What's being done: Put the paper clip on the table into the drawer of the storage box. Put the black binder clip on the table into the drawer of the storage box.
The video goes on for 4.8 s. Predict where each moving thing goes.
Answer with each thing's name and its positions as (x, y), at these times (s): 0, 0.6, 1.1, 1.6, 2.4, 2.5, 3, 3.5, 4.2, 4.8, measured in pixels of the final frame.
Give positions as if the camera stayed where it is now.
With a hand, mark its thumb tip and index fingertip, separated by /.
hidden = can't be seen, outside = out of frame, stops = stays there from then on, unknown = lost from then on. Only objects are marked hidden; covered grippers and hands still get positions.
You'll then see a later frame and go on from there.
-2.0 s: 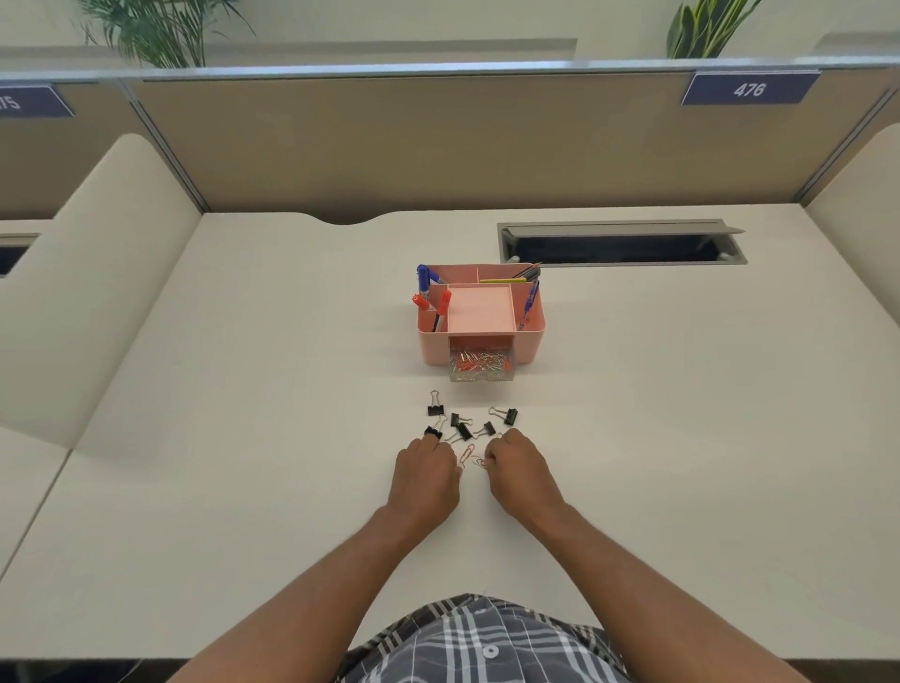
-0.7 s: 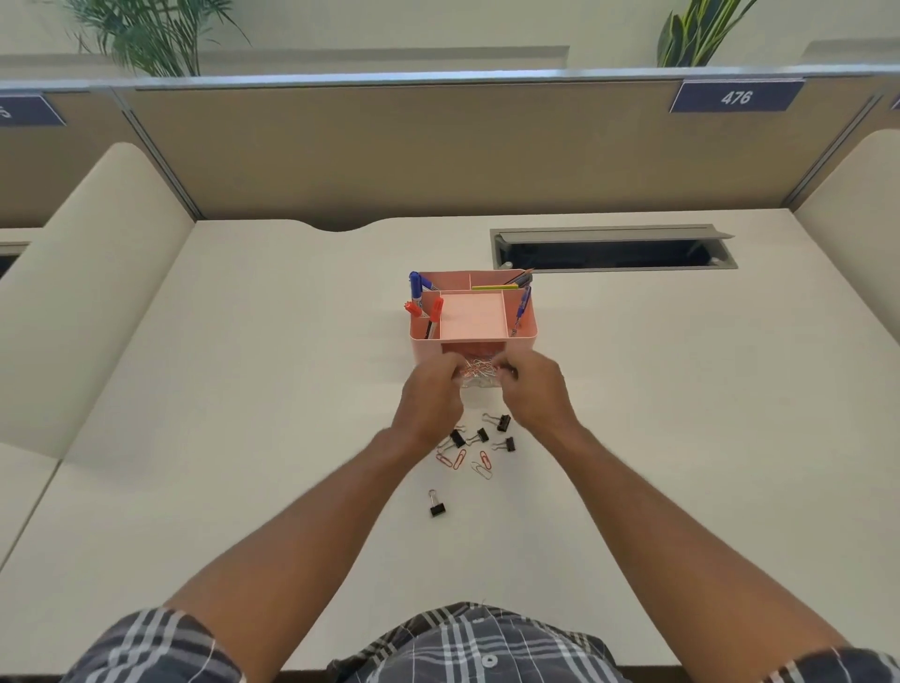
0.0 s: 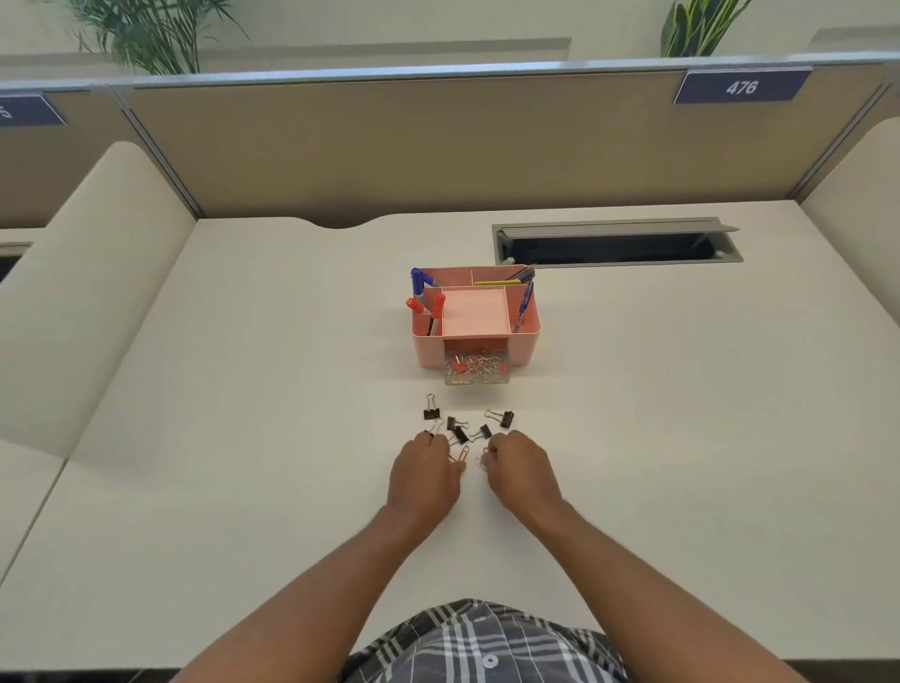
clear upper drawer of paper clips: (477, 368) (477, 368) (477, 368) (477, 368) (477, 368) (477, 368) (477, 368) (477, 368) (474, 356) (475, 347)
red paper clip: (463, 455) (463, 455) (463, 455) (463, 455) (472, 458) (473, 459) (468, 402) hidden hidden hidden
pale pink paper clip: (484, 469) (484, 469) (484, 469) (484, 469) (484, 468) (484, 469) (489, 414) hidden hidden hidden
pink paper clip: (452, 457) (456, 458) (473, 364) hidden hidden hidden hidden hidden hidden hidden
red paper clip: (487, 452) (486, 456) (483, 362) hidden hidden hidden hidden hidden hidden hidden
left hand: (458, 458)/(445, 453) (441, 460)/(444, 459) (466, 360)/(468, 368) (420, 416)/(425, 416) (459, 457)/(456, 461) (458, 461)/(457, 465) (461, 411)/(461, 417) (448, 362)/(452, 344) (451, 359)/(426, 315) (438, 365)/(402, 337)
right hand: (491, 450)/(496, 459) (497, 453)/(494, 461) (497, 355)/(485, 357) (497, 435)/(491, 440) (490, 466)/(490, 467) (491, 466)/(490, 469) (499, 414)/(490, 415) (517, 353)/(504, 351) (500, 361)/(521, 328) (507, 359)/(543, 336)

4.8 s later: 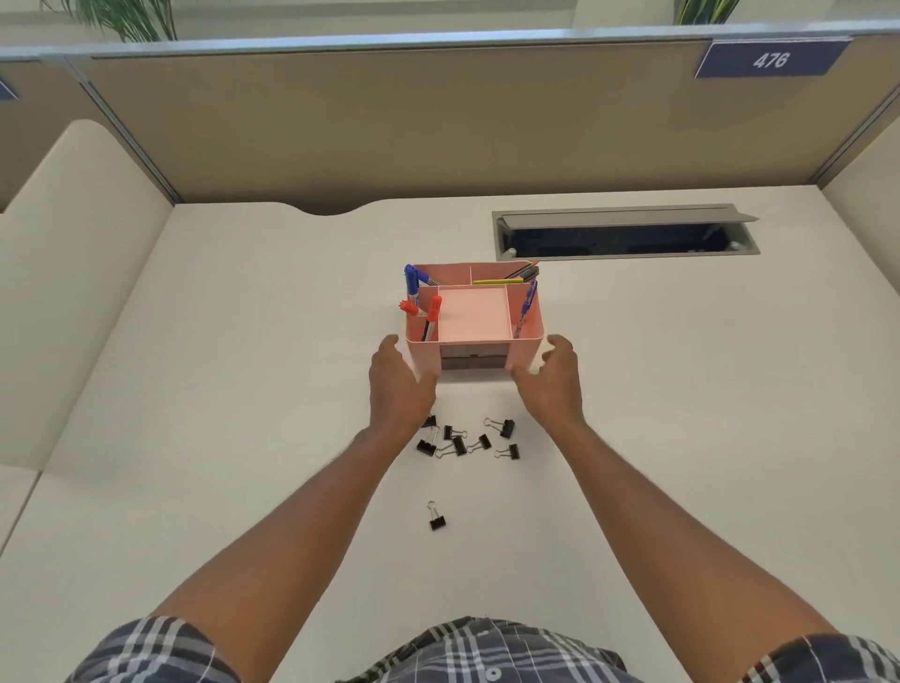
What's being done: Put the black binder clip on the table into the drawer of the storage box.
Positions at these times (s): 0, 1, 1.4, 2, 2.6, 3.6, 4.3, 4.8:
clear lower drawer: (474, 363) (469, 369) (468, 390) (475, 388) stops
black binder clip: (449, 432) (449, 432) (449, 432) (458, 434) (451, 418) (460, 392) hidden hidden
black binder clip: (458, 445) (458, 445) (458, 445) (458, 445) (458, 445) (465, 453) (472, 381) hidden
black binder clip: (484, 442) (484, 442) (484, 442) (484, 442) (484, 442) (481, 445) (487, 379) hidden
black binder clip: (506, 428) hidden hidden (501, 438) (504, 419) (489, 390) hidden hidden
left hand: (434, 372)/(396, 341) (451, 379)/(459, 348) (434, 399)/(441, 378) (433, 451)/(456, 432) (446, 428)/(452, 405) (469, 461)/(461, 451) (464, 390)/(475, 371) (436, 405)/(439, 392)
right hand: (509, 365)/(547, 340) (485, 387)/(475, 358) (496, 419)/(479, 385) (513, 438)/(511, 427) (504, 422)/(502, 413) (496, 451)/(479, 441) (495, 378)/(479, 369) (499, 405)/(495, 397)

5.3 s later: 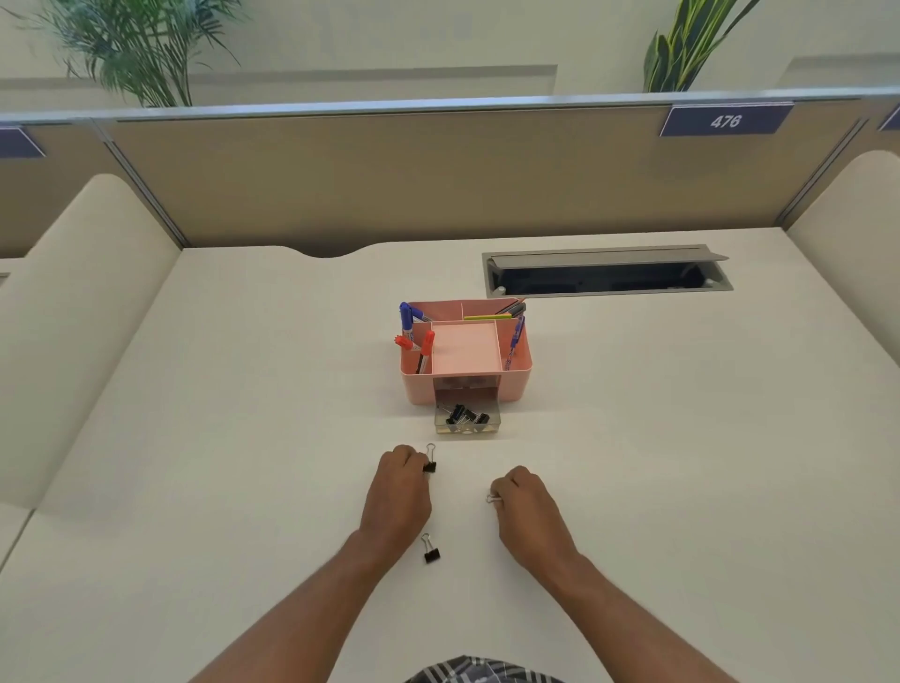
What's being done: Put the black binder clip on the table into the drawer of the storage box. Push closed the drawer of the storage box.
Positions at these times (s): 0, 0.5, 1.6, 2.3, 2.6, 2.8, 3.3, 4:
clear lower drawer: (467, 417) (467, 417) (467, 417) (467, 417) (467, 417) (467, 417) (467, 417) (466, 392)
black binder clip: hidden hidden (405, 500) (445, 470) (456, 408) hidden hidden hidden
black binder clip: (496, 497) (499, 470) hidden hidden hidden hidden hidden hidden
black binder clip: (432, 555) (432, 555) (429, 556) (491, 468) (483, 407) hidden hidden hidden
left hand: (418, 475)/(424, 468) (428, 462)/(434, 448) (416, 495)/(409, 481) (440, 478)/(445, 452) (456, 420)/(455, 400) (455, 413)/(459, 385) (434, 434)/(389, 386) (441, 391)/(414, 367)
right hand: (510, 500)/(496, 497) (496, 471)/(487, 465) (423, 563)/(426, 547) (501, 473)/(485, 467) (493, 411)/(485, 415) (485, 405)/(474, 406) (498, 432)/(539, 381) (490, 391)/(519, 373)

